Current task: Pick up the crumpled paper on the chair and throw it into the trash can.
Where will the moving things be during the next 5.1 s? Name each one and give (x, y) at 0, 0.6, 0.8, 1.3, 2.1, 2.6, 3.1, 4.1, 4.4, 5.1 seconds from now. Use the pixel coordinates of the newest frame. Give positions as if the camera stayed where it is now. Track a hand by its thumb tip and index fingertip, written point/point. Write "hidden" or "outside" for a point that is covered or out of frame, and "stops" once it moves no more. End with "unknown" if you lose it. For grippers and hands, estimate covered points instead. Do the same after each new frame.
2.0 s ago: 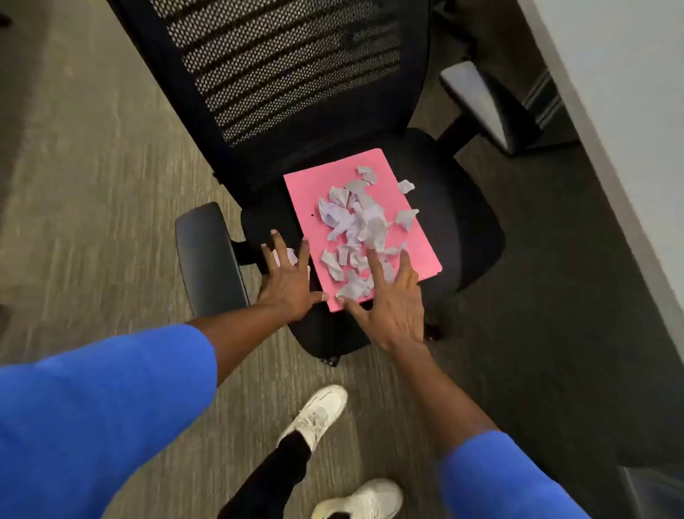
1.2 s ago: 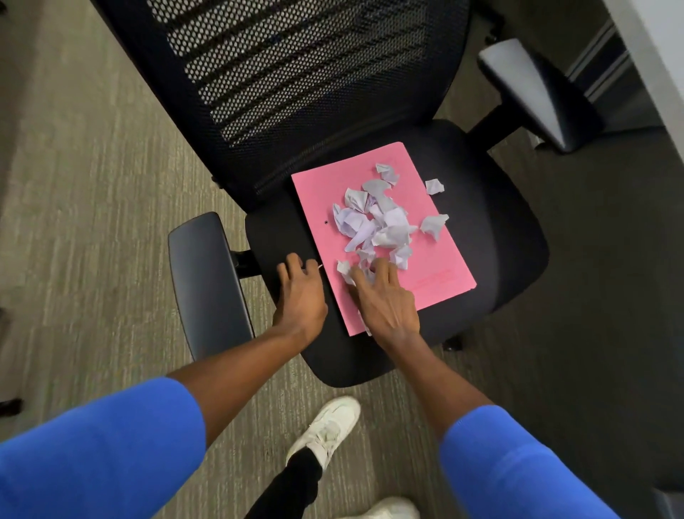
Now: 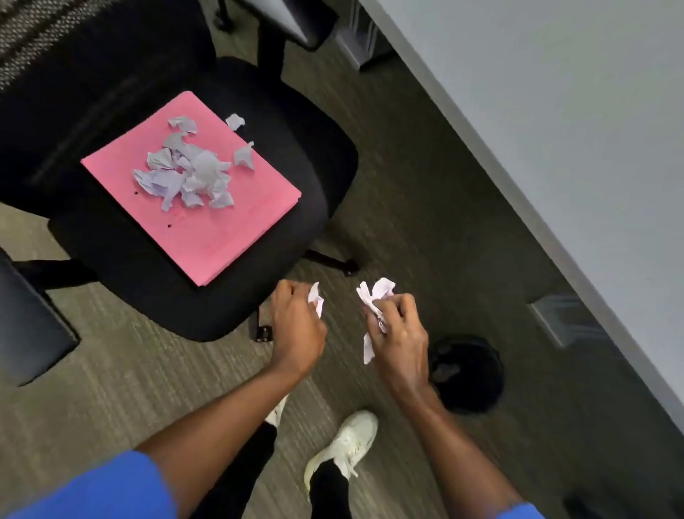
small crumpled paper scrap: (315, 299) (470, 372) (479, 380) (478, 377) hidden hidden hidden hidden hidden hidden
bunch of crumpled paper scraps: (374, 300) (491, 394) (501, 400) (487, 392) hidden hidden hidden hidden hidden hidden
large crumpled paper wad: (162, 184) (162, 184) (162, 184) (162, 184) (162, 184) (162, 184) (162, 184) (191, 184) (197, 195) (249, 216)
bunch of crumpled paper scraps: (216, 178) (216, 178) (216, 178) (216, 178) (216, 178) (216, 178) (216, 178) (221, 194) (246, 190) (332, 269)
left hand: (306, 309)/(310, 297) (461, 377)/(463, 372) (476, 383)/(477, 366) (480, 391)/(469, 360) (456, 357)/(448, 353) (330, 260)/(326, 265) (208, 208)/(150, 157) (180, 202)/(184, 186) (172, 206)/(181, 196) (235, 224)/(237, 219)
right hand: (374, 313)/(374, 307) (486, 398)/(490, 396) (499, 402)/(502, 405) (491, 379)/(493, 381) (463, 359)/(468, 354) (378, 278)/(394, 258) (222, 216)/(238, 152) (215, 206)/(216, 191) (242, 201)/(239, 192) (322, 276)/(324, 267)

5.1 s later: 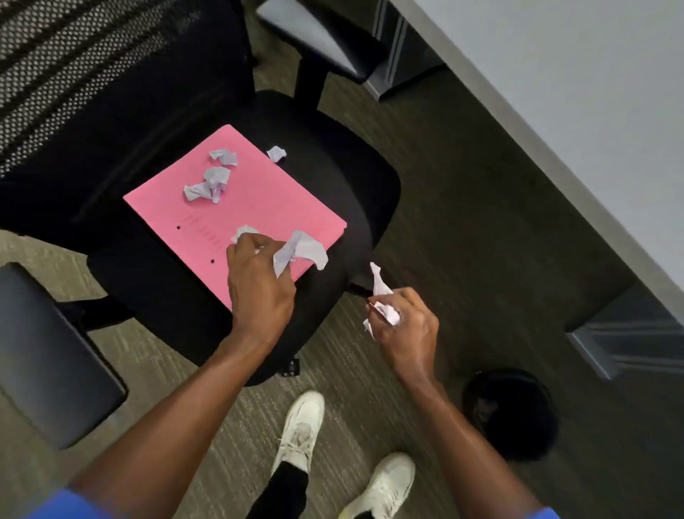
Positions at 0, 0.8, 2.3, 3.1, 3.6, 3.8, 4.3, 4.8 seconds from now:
large crumpled paper wad: (295, 250) (524, 404) (517, 410) hidden hidden hidden hidden hidden
bunch of crumpled paper scraps: (382, 304) (548, 442) hidden hidden hidden hidden hidden hidden
small crumpled paper pieces: (223, 157) (223, 157) (223, 157) (223, 157) (223, 157) (223, 157) (223, 157) (247, 157)
left hand: (281, 259)/(282, 253) (505, 416)/(500, 405) (522, 428)/(510, 403) (331, 268)/(319, 258) (271, 239)/(205, 200) (257, 221)/(190, 182) (230, 206)/(216, 178) (217, 212)/(216, 188)
right hand: (371, 311)/(372, 302) (535, 438)/(541, 435) (530, 436)/(546, 419) (410, 303)/(437, 271) (300, 218)/(323, 176) (280, 197)/(296, 153) (250, 169)/(217, 139) (249, 156)/(242, 151)

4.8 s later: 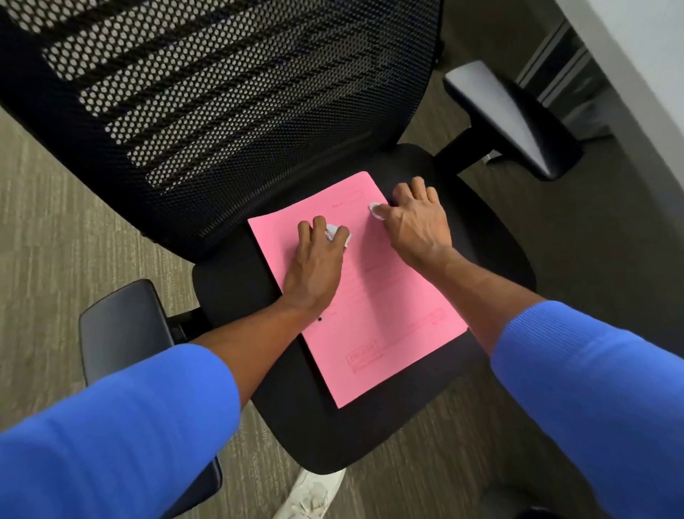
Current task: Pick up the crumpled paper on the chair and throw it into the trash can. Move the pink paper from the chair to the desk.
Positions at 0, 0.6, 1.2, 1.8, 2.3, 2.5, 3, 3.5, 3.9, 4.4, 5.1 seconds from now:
pink paper folder: (358, 286) (358, 286) (358, 286) (358, 286) (358, 286) (358, 286) (358, 286) (358, 286) (358, 286) (351, 279) (362, 307)
crumpled white paper pieces: (336, 233) (342, 236) (476, 310) outside outside outside outside hidden hidden hidden hidden
small crumpled paper pieces: (377, 211) (414, 221) (524, 343) outside outside outside hidden hidden hidden hidden hidden
left hand: (330, 258)/(339, 235) (340, 250)/(342, 239) (472, 308)/(468, 307) outside outside outside outside outside (475, 432)/(474, 448) (286, 314)/(287, 342) (326, 371)/(315, 375)
right hand: (385, 215)/(377, 205) (428, 229)/(423, 229) (537, 358)/(531, 342) outside outside outside outside outside (544, 481)/(561, 456) (445, 329)/(472, 302) (474, 378)/(483, 355)

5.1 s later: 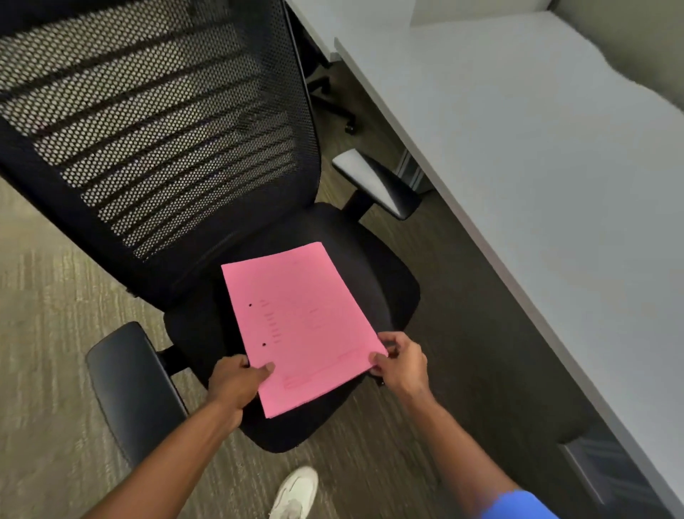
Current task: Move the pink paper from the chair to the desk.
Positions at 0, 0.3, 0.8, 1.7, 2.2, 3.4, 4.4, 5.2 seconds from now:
pink paper folder: (301, 324) (320, 337) (412, 392) (601, 371) (650, 308) (654, 157) (656, 132) (670, 124)
left hand: (272, 369)/(264, 372) (280, 388)/(272, 382) (341, 432)/(343, 404) (545, 356)/(560, 319) (613, 279)/(605, 254) (613, 124)/(606, 118) (607, 105)/(599, 98) (624, 100)/(603, 86)
right hand: (374, 355)/(379, 339) (402, 397)/(412, 378) (497, 470)/(508, 444) outside outside outside (674, 153)/outside outside

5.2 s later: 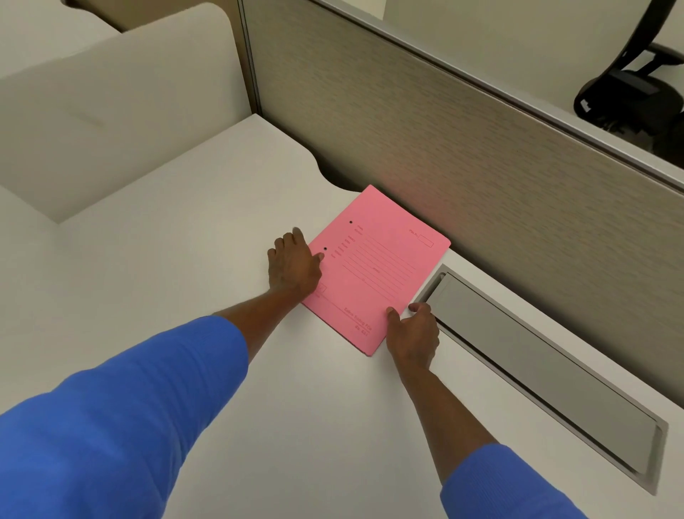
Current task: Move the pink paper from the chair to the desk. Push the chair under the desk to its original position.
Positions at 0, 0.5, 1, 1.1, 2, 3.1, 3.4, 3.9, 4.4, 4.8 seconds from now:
pink paper folder: (371, 268) (276, 409) stops
black mesh office chair: (21, 473) (21, 473) (21, 473) (21, 473) (21, 473) outside outside outside outside outside
left hand: (318, 254)/(297, 237) (292, 316)/(279, 332) outside outside outside unknown
right hand: (389, 308)/(410, 308) (367, 397)/(365, 397) outside outside outside outside outside outside outside outside

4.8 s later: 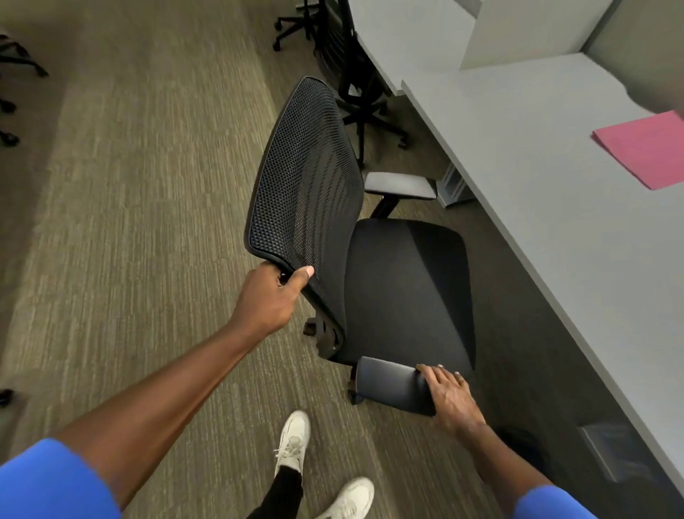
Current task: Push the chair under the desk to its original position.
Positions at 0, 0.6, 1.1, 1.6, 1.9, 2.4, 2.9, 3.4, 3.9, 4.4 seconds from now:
black mesh office chair: (353, 268) (368, 280) (375, 289) (382, 286) (392, 286) (426, 277) (468, 274) (488, 271) stops
left hand: (310, 266)/(307, 277) (364, 338)/(350, 366) (268, 221)/(242, 176) (297, 197)/(312, 147) (311, 197)/(334, 144) (385, 193)/(391, 158) (471, 181)/(461, 152) (508, 169)/(494, 144) (513, 165)/(495, 144) (515, 162)/(497, 140)
right hand: (432, 401)/(422, 361) (371, 403)/(397, 353) (326, 366)/(367, 331) (328, 322)/(369, 325) (349, 315)/(387, 307) (444, 302)/(475, 289) (548, 282)/(570, 269) (581, 281)/(607, 256) (585, 277)/(611, 251) (591, 265)/(615, 248)

